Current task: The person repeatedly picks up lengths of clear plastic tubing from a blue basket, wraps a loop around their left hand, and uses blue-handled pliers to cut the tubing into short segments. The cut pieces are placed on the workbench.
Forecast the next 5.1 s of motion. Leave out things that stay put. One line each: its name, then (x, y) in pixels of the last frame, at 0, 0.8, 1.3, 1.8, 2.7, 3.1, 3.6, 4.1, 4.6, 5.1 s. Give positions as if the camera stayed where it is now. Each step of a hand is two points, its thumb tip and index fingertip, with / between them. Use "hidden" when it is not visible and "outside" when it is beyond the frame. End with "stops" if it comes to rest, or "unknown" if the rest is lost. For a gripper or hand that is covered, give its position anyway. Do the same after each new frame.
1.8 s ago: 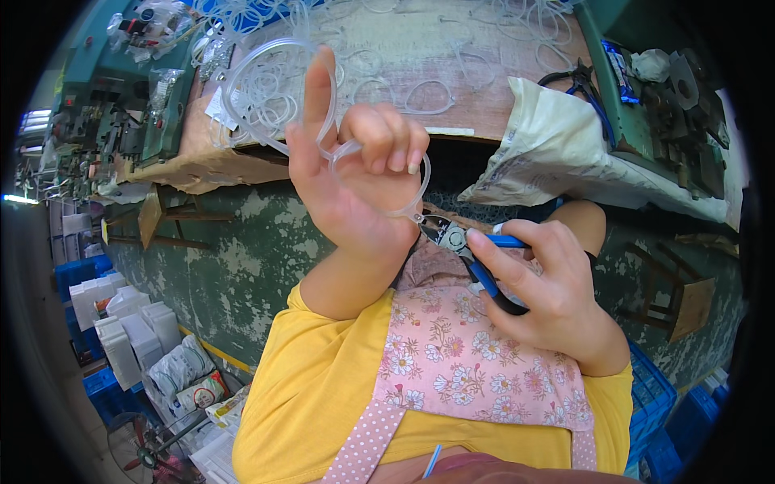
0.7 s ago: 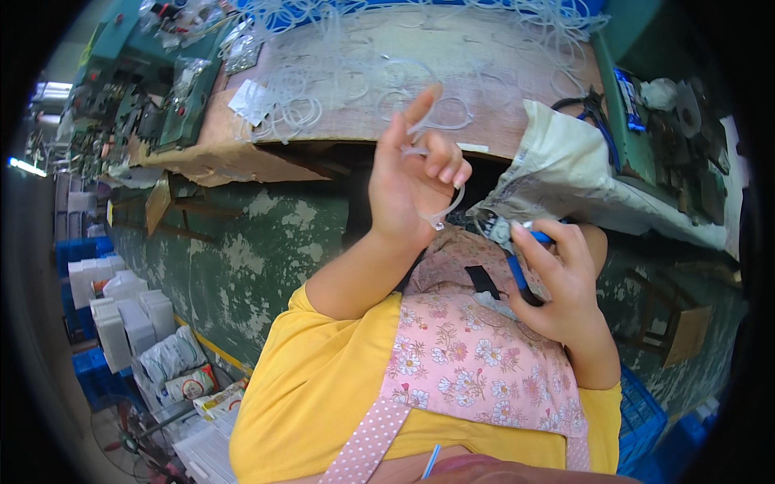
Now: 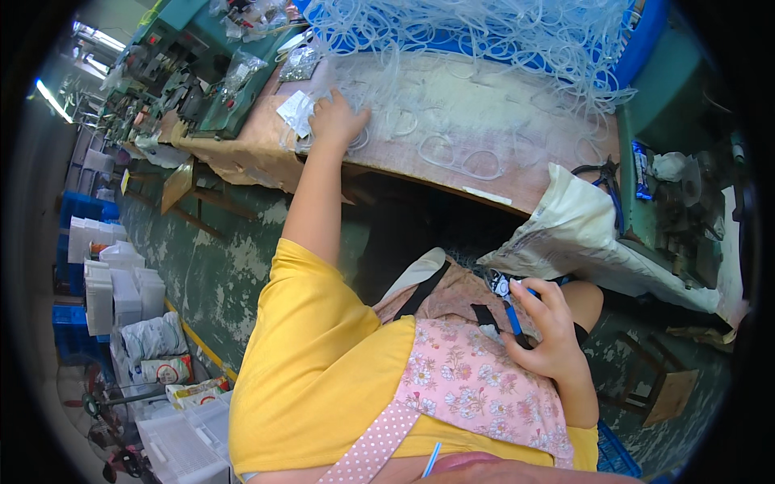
blue-handled cutting pliers: (507, 299) (520, 290) (592, 196) (590, 217) (581, 212) (584, 218) (609, 237) (612, 230) (603, 229) (602, 233)
bunch of clear plastic frames: (345, 106) (316, 101) (510, 259) (533, 285) (522, 277) (524, 281) (500, 259) hidden hidden hidden
clear plastic eyeglass frame: hidden hidden (317, 127) (317, 127) (317, 127) (317, 127) (317, 127) (317, 127) (311, 121) (462, 230)
left hand: (366, 113)/(332, 91) (324, 98)/(308, 79) (481, 249)/(533, 230) (486, 290)/(549, 286) (463, 250)/(540, 275) (470, 255)/(550, 278) (498, 277)/(515, 222) (374, 149)/(365, 129) (318, 119)/(295, 97) (444, 266)/(475, 196)
right hand: (509, 336)/(513, 286) (517, 331)/(527, 275) (549, 238)/(572, 182) (553, 264)/(574, 200) (552, 265)/(559, 194) (548, 280)/(558, 198) (575, 269)/(598, 214) (590, 268)/(599, 220) (583, 273)/(591, 223) (583, 273)/(589, 222)

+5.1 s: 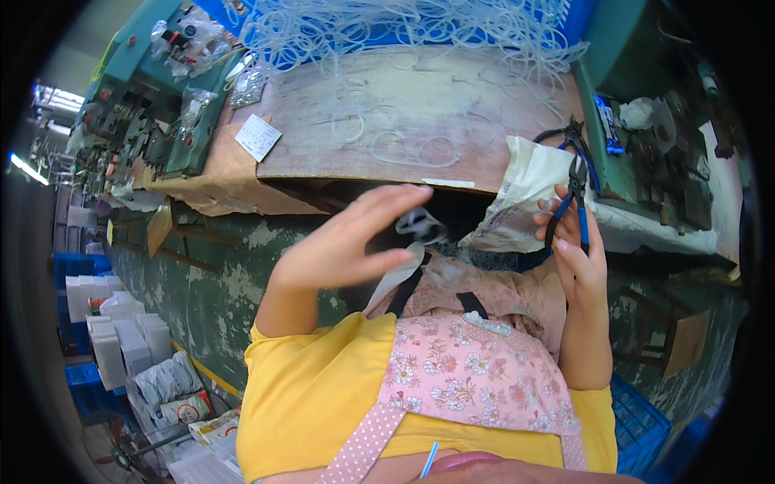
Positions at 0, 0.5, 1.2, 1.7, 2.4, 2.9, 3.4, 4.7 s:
blue-handled cutting pliers: (574, 198) (511, 159) (534, 189) (525, 161) (417, 161) (473, 192) (570, 195) (572, 189)
clear plastic eyeglass frame: hidden hidden (324, 91) (396, 201) (403, 192) (407, 188) (403, 197) (423, 210)
clear plastic eyeglass frame: (414, 149) (414, 149) (414, 149) (414, 149) (417, 144) (429, 150) (495, 158) (488, 179)
left hand: (410, 266)/(427, 189) (373, 383)/(384, 389) (328, 106)/(323, 94) (392, 161)/(391, 155) (444, 252)/(454, 236) (416, 177)/(445, 188) (392, 200)/(423, 232) (424, 216)/(443, 245)
right hand: (561, 244)/(559, 189) (503, 194)/(496, 162) (521, 219)/(518, 185) (517, 186)/(519, 153) (446, 163)/(431, 150) (468, 204)/(469, 181) (534, 232)/(534, 186) (537, 246)/(527, 203)

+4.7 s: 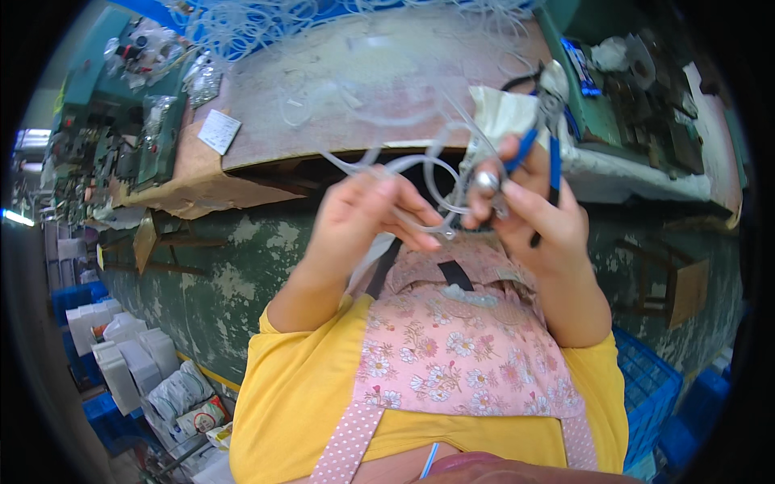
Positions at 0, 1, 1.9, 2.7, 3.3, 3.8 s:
blue-handled cutting pliers: (544, 127) outside outside (430, 25) (485, 147) (464, 167)
clear plastic eyeglass frame: hidden hidden hidden (346, 75) (378, 142) (418, 161)
left hand: (382, 179)/(410, 208) outside (396, 16)/(401, 12) (350, 89)/(330, 61) (359, 124)/(386, 119) (411, 180)/(401, 132)
right hand: (512, 195)/(495, 149) outside/(523, 1) (497, 11)/outside (439, 41)/(453, 29) (472, 165)/(477, 137) (450, 193)/(447, 176)

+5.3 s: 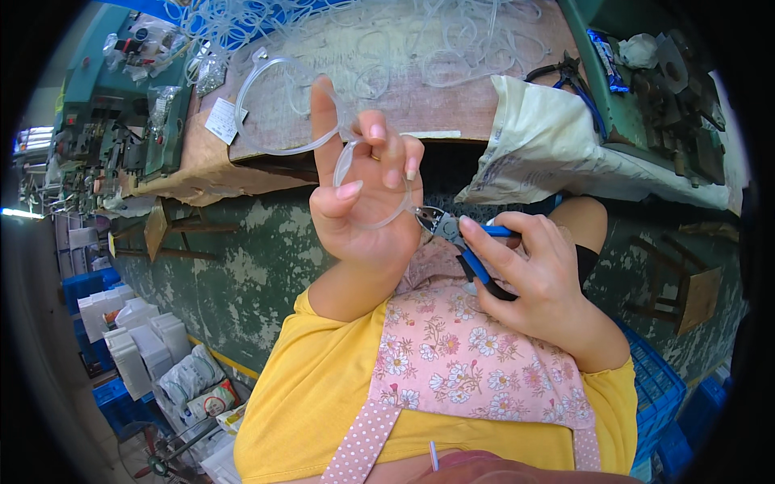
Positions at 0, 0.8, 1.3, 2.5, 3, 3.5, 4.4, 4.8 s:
blue-handled cutting pliers: (465, 238) (461, 234) (499, 212) (518, 195) (493, 272) (476, 228) (535, 202) (513, 218)
clear plastic eyeglass frame: (339, 139) (324, 146) (352, 125) (399, 122) (420, 193) (346, 130) (452, 193) hidden
left hand: (333, 201)/(308, 80) (333, 203)/(290, 88) (331, 174)/(336, 71) (366, 140)/(412, 73) (441, 197)/(368, 113) (327, 125)/(347, 63) (441, 199)/(434, 142) (389, 61)/(373, 56)
right hand: (488, 279)/(463, 228) (485, 271)/(459, 221) (496, 256)/(491, 197) (513, 244)/(505, 184) (516, 325)/(469, 241) (488, 263)/(471, 215) (524, 245)/(529, 177) (512, 260)/(509, 191)

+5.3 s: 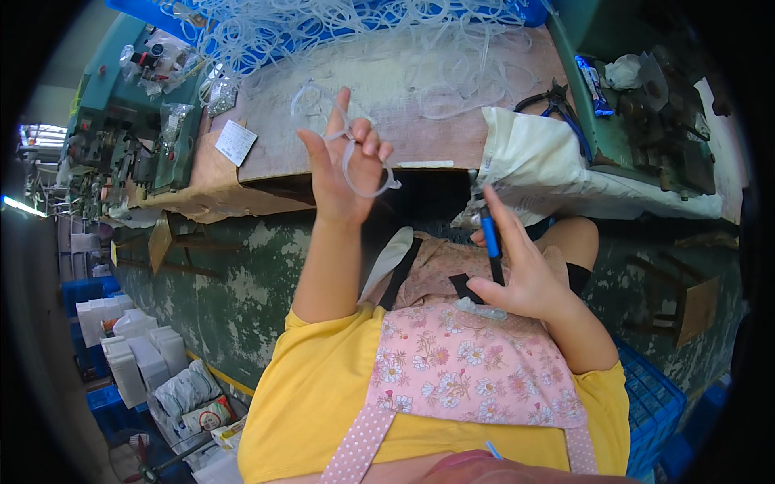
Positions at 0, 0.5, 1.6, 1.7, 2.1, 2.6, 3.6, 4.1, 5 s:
blue-handled cutting pliers: (487, 225) (458, 253) (464, 258) (476, 271) (502, 244) (458, 255) (459, 236) (451, 249) (454, 250)
clear plastic eyeglass frame: (345, 137) (359, 162) (397, 153) (395, 166) (370, 155) (367, 159) hidden hidden hidden
clear plastic eyeglass frame: hidden hidden hidden hidden hidden hidden (331, 134) (350, 157) (399, 146)
left hand: (286, 129)/(345, 90) (282, 153)/(361, 95) (321, 126)/(394, 89) (392, 198)/(347, 104) (362, 155)/(370, 104) (357, 158)/(365, 102) (312, 157)/(322, 102) (325, 192)/(329, 114) (357, 155)/(411, 108)
right hand: (472, 280)/(485, 193) (480, 294)/(455, 244) (494, 303)/(464, 247) (498, 326)/(467, 253) (490, 296)/(486, 220) (484, 292)/(458, 245) (475, 283)/(458, 226) (476, 289)/(448, 240) (486, 284)/(461, 237)

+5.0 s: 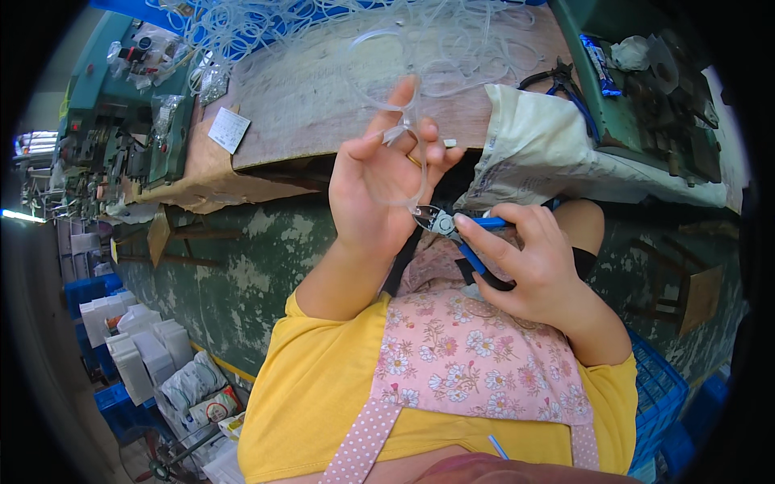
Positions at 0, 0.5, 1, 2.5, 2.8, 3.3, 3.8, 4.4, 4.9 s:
blue-handled cutting pliers: (460, 234) (507, 219) (462, 243) (467, 250) (485, 236) (464, 227) (465, 236) (511, 212) (495, 266)
clear plastic eyeglass frame: (400, 123) (371, 138) (350, 148) hidden hidden hidden hidden hidden hidden
clear plastic eyeglass frame: hidden hidden hidden (449, 38) (402, 40) (369, 122) (365, 129) (428, 123) (436, 193)
left hand: (355, 135)/(411, 84) (363, 146)/(359, 88) (341, 142)/(342, 72) (475, 38)/(420, 16) (406, 32)/(391, 18) (351, 157)/(349, 75) (343, 173)/(339, 82) (392, 126)/(445, 83) (449, 190)/(395, 106)
right hand: (493, 269)/(468, 220) (502, 293)/(495, 204) (494, 280)/(461, 234) (488, 289)/(469, 238) (494, 278)/(487, 219) (488, 266)/(467, 216) (486, 280)/(463, 225) (505, 257)/(498, 200) (528, 329)/(482, 236)

